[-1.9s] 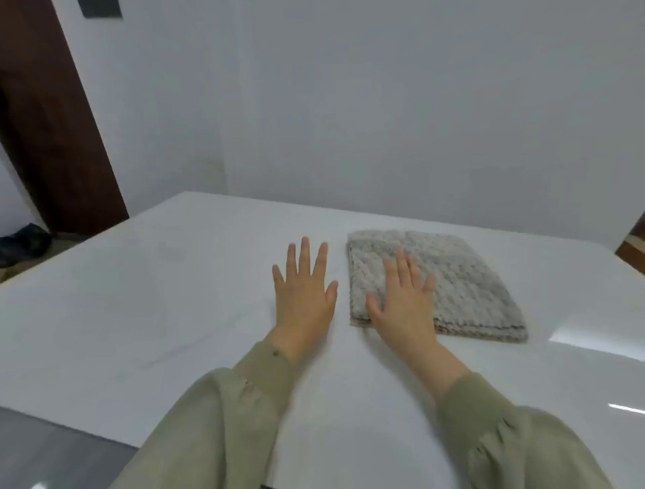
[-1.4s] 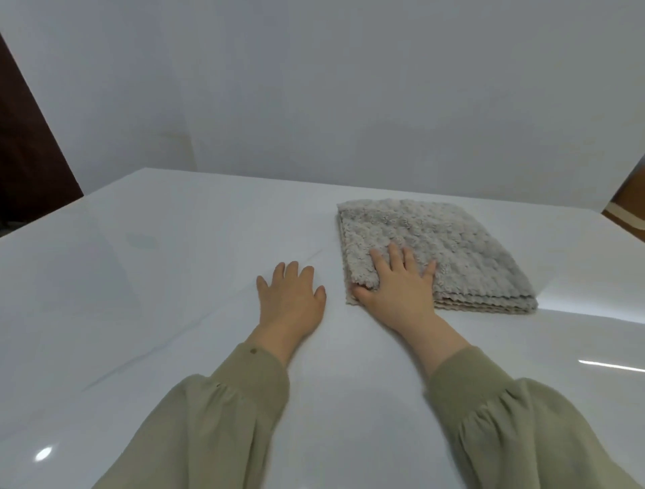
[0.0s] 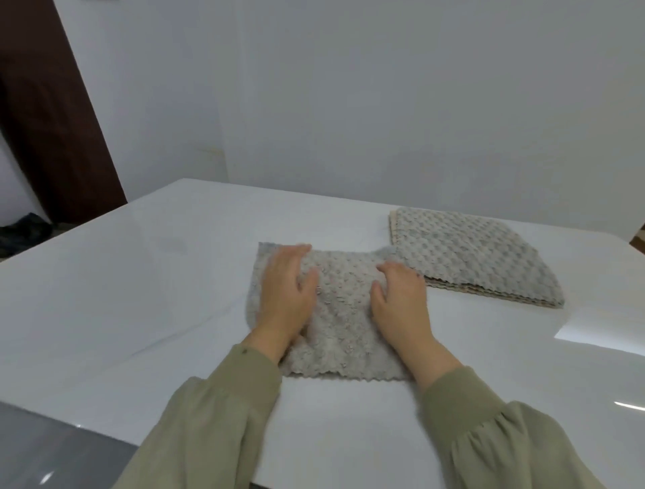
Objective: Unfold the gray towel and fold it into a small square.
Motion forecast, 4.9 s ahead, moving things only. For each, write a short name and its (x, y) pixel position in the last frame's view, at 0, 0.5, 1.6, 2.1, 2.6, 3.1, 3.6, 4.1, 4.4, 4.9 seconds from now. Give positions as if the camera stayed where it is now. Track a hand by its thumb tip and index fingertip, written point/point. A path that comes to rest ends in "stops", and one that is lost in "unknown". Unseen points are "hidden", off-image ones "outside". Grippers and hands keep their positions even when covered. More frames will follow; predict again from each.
gray textured towel: (341, 311) (301, 281) (317, 279) (328, 321) (329, 314) (324, 318) (325, 318) (328, 296) (331, 301) (331, 312)
left hand: (313, 265)/(311, 242) (287, 273)/(289, 263) (321, 301)/(316, 276) (287, 305)/(291, 300) (283, 264)/(284, 256) (268, 256)/(264, 247) (265, 256)/(266, 258) (255, 238)/(262, 233) (253, 250)/(265, 254) (273, 308)/(268, 286)
right hand: (376, 280)/(377, 268) (396, 281)/(399, 260) (372, 292)/(372, 292) (397, 309)/(405, 324) (372, 274)/(380, 259) (375, 259)/(375, 251) (383, 266)/(381, 263) (397, 246)/(392, 252) (402, 259)/(395, 262) (397, 311)/(394, 297)

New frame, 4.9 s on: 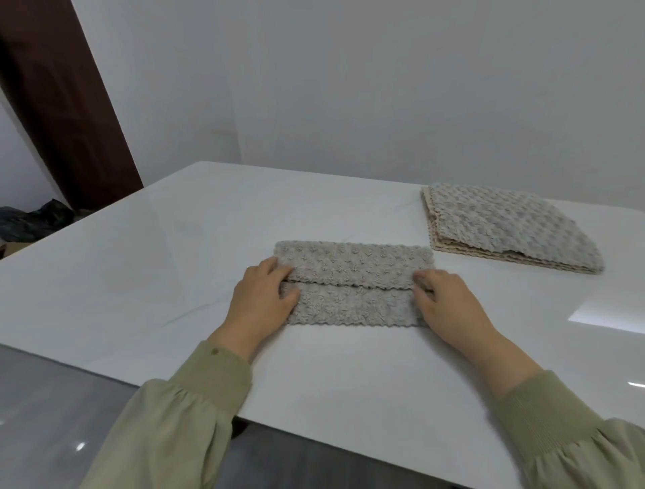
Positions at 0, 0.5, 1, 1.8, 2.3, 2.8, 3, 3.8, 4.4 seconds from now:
gray textured towel: (355, 282) (354, 276) (358, 283) (361, 283) (359, 281) (356, 284) (354, 284) (375, 295) (369, 306)
left hand: (296, 281)/(291, 261) (275, 261)/(283, 255) (261, 287)/(276, 282) (272, 297)/(286, 289) (327, 249)/(332, 231) (323, 273)/(312, 250) (305, 269)/(307, 252) (341, 281)/(344, 289) (360, 297)/(357, 272)
right hand: (417, 283)/(413, 271) (433, 274)/(425, 267) (455, 294)/(443, 284) (460, 299)/(445, 295) (394, 248)/(390, 229) (392, 267)/(405, 249) (407, 267)/(412, 249) (424, 282)/(422, 267) (381, 308)/(385, 280)

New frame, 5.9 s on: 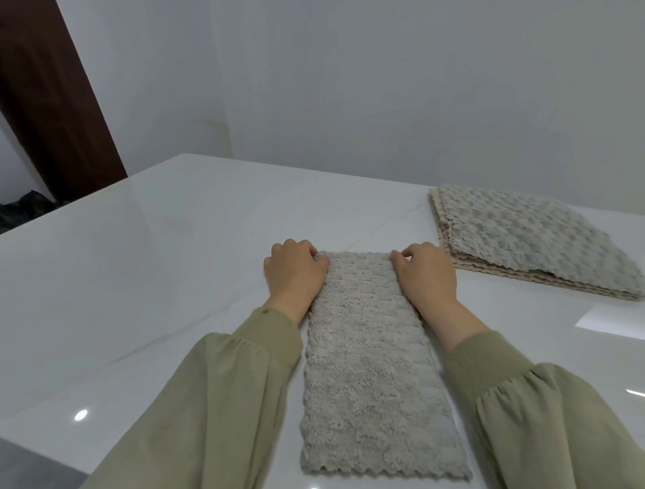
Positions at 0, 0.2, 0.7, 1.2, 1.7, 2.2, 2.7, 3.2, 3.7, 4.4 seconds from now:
gray textured towel: (370, 348) (368, 349) (365, 353) (363, 343) (363, 282) (361, 289) (364, 298) (363, 300) (349, 299) (349, 298)
left hand: (322, 249)/(315, 253) (326, 254)/(314, 252) (332, 259)/(325, 258) (325, 247)/(330, 235) (319, 221)/(328, 211) (325, 267)/(323, 269) (319, 296)/(322, 295) (312, 314)/(325, 307) (315, 315)/(326, 311) (318, 257)/(322, 244)
right hand: (397, 248)/(404, 262) (389, 253)/(400, 262) (390, 257)/(399, 256) (396, 263)/(384, 248) (404, 231)/(397, 212) (405, 264)/(399, 270) (419, 307)/(411, 305) (414, 324)/(407, 321) (363, 260)/(360, 241) (351, 282)/(362, 255)

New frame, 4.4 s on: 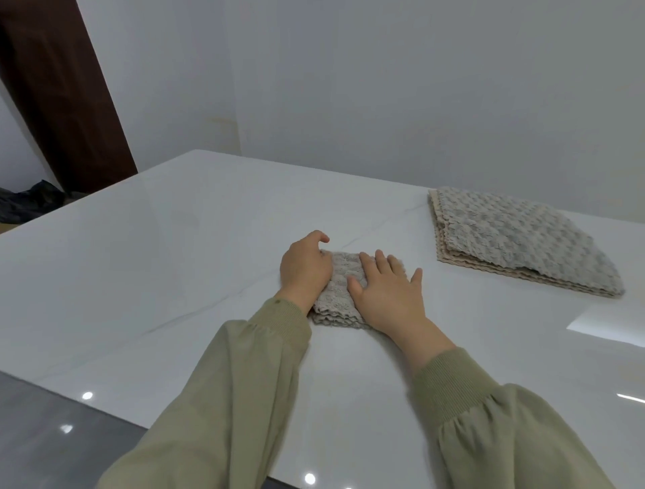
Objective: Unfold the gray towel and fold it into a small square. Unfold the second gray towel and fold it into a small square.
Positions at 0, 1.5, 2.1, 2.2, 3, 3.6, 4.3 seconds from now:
gray textured towel: (351, 286) (364, 289) (282, 254) (260, 249) (148, 189) (150, 187) (152, 194)
left hand: (324, 248)/(328, 238) (381, 326)/(374, 299) (296, 278)/(293, 260) (270, 271)/(271, 254) (168, 203)/(159, 190) (158, 204)/(149, 190) (199, 217)/(190, 200)
right hand: (353, 272)/(364, 248) (410, 299)/(405, 289) (322, 278)/(324, 270) (295, 267)/(300, 252) (193, 212)/(194, 187) (180, 202)/(182, 189) (228, 212)/(232, 200)

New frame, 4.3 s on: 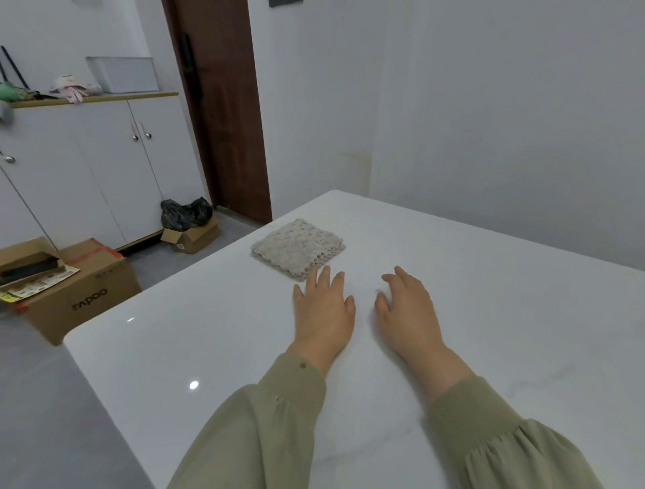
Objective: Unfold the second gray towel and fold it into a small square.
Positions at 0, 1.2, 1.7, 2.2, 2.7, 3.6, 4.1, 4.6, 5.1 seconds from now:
gray textured towel: hidden outside outside outside (577, 401) (567, 431) (547, 409) (535, 414) (518, 429)
left hand: (348, 291)/(339, 266) outside/(635, 413) outside/(632, 409) (611, 407)/(597, 366) (506, 377)/(510, 390) (592, 407)/(552, 381) (573, 432)/(523, 415) (477, 346)/(478, 363) (460, 308)/(450, 291)
right hand: (382, 291)/(385, 272) outside outside outside outside outside (642, 448)/(640, 387) (624, 412)/outside (623, 338)/(602, 321)

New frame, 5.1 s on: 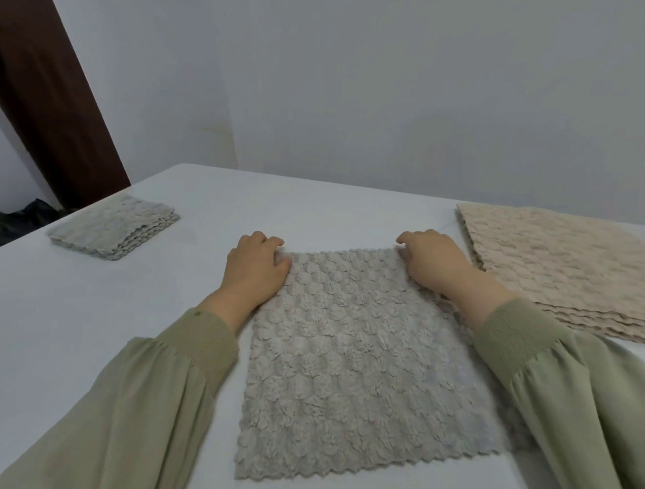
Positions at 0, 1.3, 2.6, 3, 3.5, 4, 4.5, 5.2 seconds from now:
gray textured towel: (363, 348) (368, 345) (368, 325) (370, 324) (373, 327) (379, 339) (372, 337) (378, 350)
left hand: (285, 251)/(281, 239) (265, 269)/(274, 271) (251, 284)/(252, 274) (277, 284)/(263, 293) (277, 283)/(269, 295) (286, 310)/(274, 290) (287, 317)/(293, 315) (259, 360)/(272, 342)
right hand: (410, 248)/(400, 239) (464, 261)/(453, 261) (493, 298)/(483, 303) (472, 285)/(486, 316) (467, 290)/(476, 301) (498, 308)/(500, 322) (455, 344)/(448, 330) (508, 361)/(500, 349)

